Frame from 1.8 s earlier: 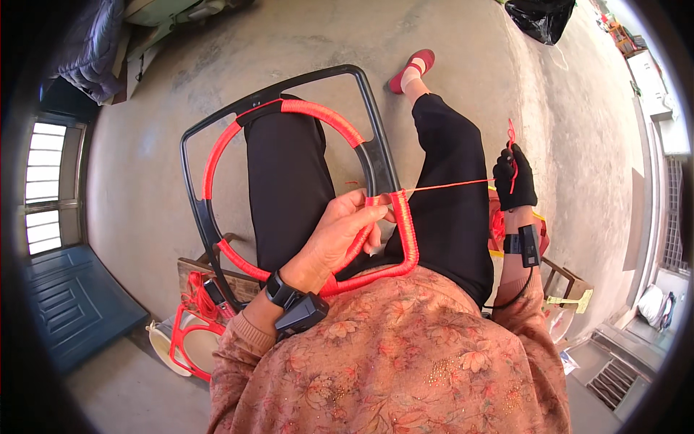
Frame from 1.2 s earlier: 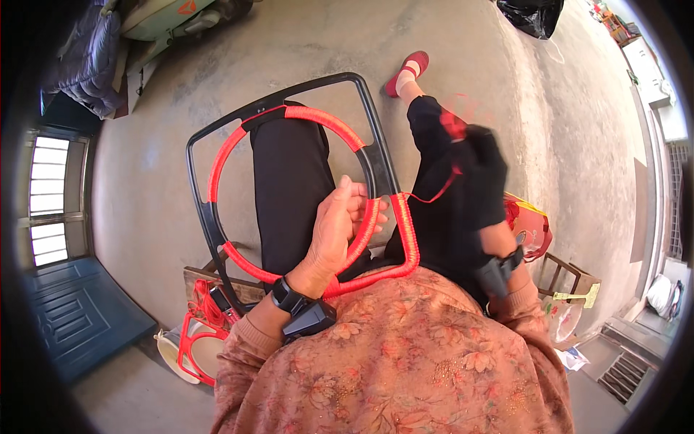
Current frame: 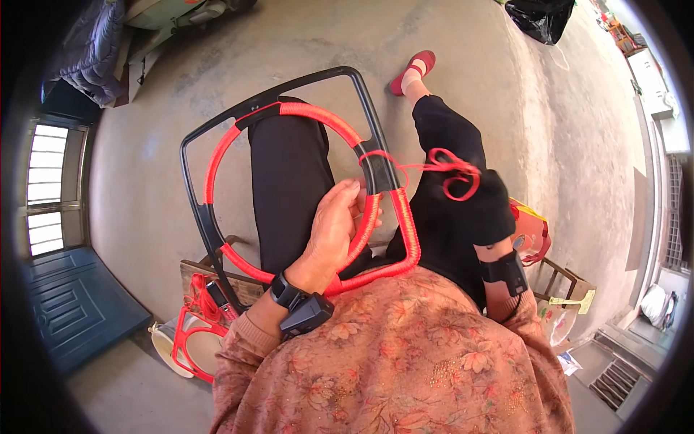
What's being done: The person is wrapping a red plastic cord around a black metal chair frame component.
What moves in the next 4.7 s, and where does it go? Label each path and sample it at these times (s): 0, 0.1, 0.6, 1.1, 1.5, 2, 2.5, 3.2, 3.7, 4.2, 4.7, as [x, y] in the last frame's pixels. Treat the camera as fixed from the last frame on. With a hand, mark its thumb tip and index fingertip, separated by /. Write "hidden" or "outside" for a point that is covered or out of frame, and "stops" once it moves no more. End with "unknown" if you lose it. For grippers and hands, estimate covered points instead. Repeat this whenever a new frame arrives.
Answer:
black metal chair frame with red-wrapped ring: [292, 188] [292, 187] [290, 188] [291, 188] [289, 189] [292, 192] [291, 187] [294, 185] [304, 179] [304, 180] [286, 185]
red plastic cord: [436, 167] [452, 183] [441, 201] [419, 185] [404, 192] [403, 198] [427, 196] [457, 185] [432, 201] [428, 201] [446, 174]
left hand: [353, 183]/[369, 185] [357, 183]/[373, 181] [368, 194]/[370, 192] [371, 196]/[371, 196] [374, 195]/[371, 196] [369, 196]/[371, 204] [370, 192]/[371, 200] [354, 195]/[356, 204] [342, 195]/[341, 203] [338, 194]/[337, 198] [349, 191]/[358, 193]
right hand: [450, 187]/[450, 178] [477, 196]/[481, 186] [510, 174]/[502, 182] [433, 199]/[434, 196] [406, 201]/[405, 210] [404, 191]/[407, 199] [444, 174]/[434, 174] [533, 188]/[535, 169] [529, 210]/[536, 202] [493, 211]/[494, 190] [499, 206]/[495, 199]

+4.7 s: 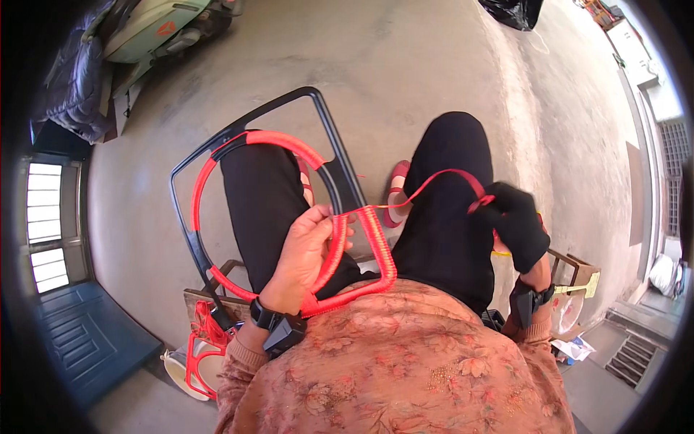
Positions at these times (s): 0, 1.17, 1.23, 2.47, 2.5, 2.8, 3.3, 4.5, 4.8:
red plastic cord: [428, 181] [413, 197] [394, 198] [374, 200] [377, 202] [376, 207] [387, 219] [426, 200] [429, 203]
left hand: [332, 210]/[341, 211] [331, 206]/[332, 198] [331, 205]/[331, 196] [343, 211]/[341, 210] [342, 210]/[340, 209] [343, 213]/[342, 214] [350, 219]/[351, 227] [311, 218]/[311, 224] [310, 210]/[310, 218]
right hand: [486, 207]/[481, 201] [380, 180]/[375, 182] [366, 197]/[361, 189] [390, 224]/[378, 202] [395, 228]/[382, 207] [401, 179]/[396, 198] [402, 203]/[405, 211] [522, 204]/[524, 195] [534, 211]/[533, 206]

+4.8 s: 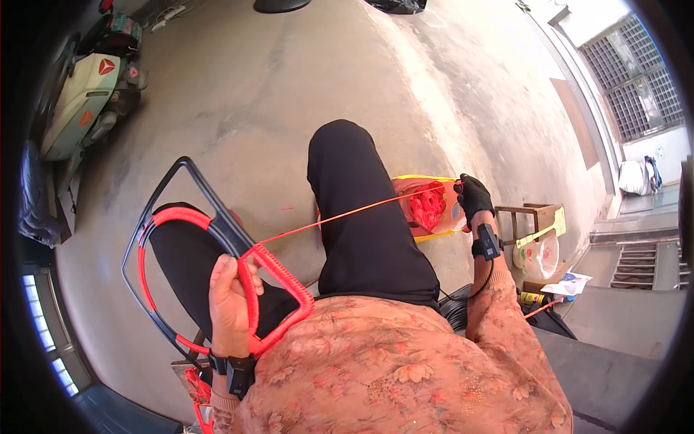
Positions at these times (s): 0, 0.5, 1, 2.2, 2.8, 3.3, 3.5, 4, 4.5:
red plastic cord: [358, 210] [351, 215] [244, 247] [337, 195] [289, 226] [306, 215] [325, 258] [304, 216] [291, 239]
left hand: [231, 259]/[234, 266] [243, 249]/[255, 246] [239, 252]/[252, 250] [245, 248]/[260, 240] [260, 254]/[262, 248] [256, 251]/[264, 257] [255, 250]/[264, 249] [262, 250]/[267, 251] [244, 250]/[247, 248]
right hand: [464, 179]/[462, 175] [391, 146]/[391, 134] [251, 246]/[228, 228] [457, 127]/[450, 123] [295, 237]/[297, 235] [333, 194]/[331, 192] [340, 250]/[324, 243] [279, 243]/[267, 223] [270, 238]/[265, 233]

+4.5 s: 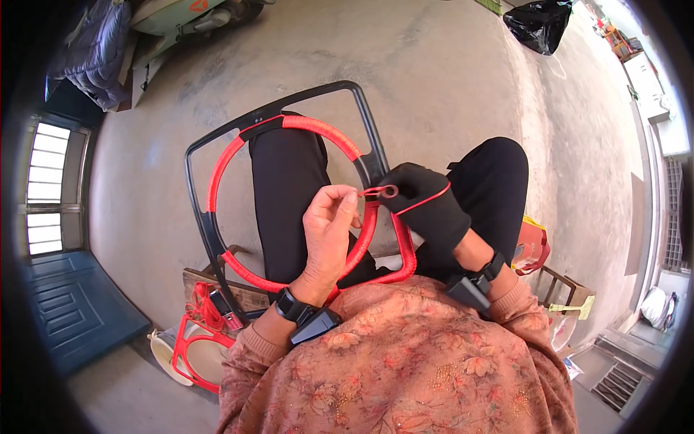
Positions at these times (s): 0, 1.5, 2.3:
black metal chair frame with red-wrapped ring: [293, 196] [293, 198] [314, 192]
red plastic cord: [407, 206] [427, 198] [417, 207]
left hand: [354, 195]/[357, 194] [365, 201]/[367, 212] [362, 201]/[365, 211]
right hand: [386, 196]/[382, 189] [471, 155]/[471, 157] [535, 223]/[535, 219]

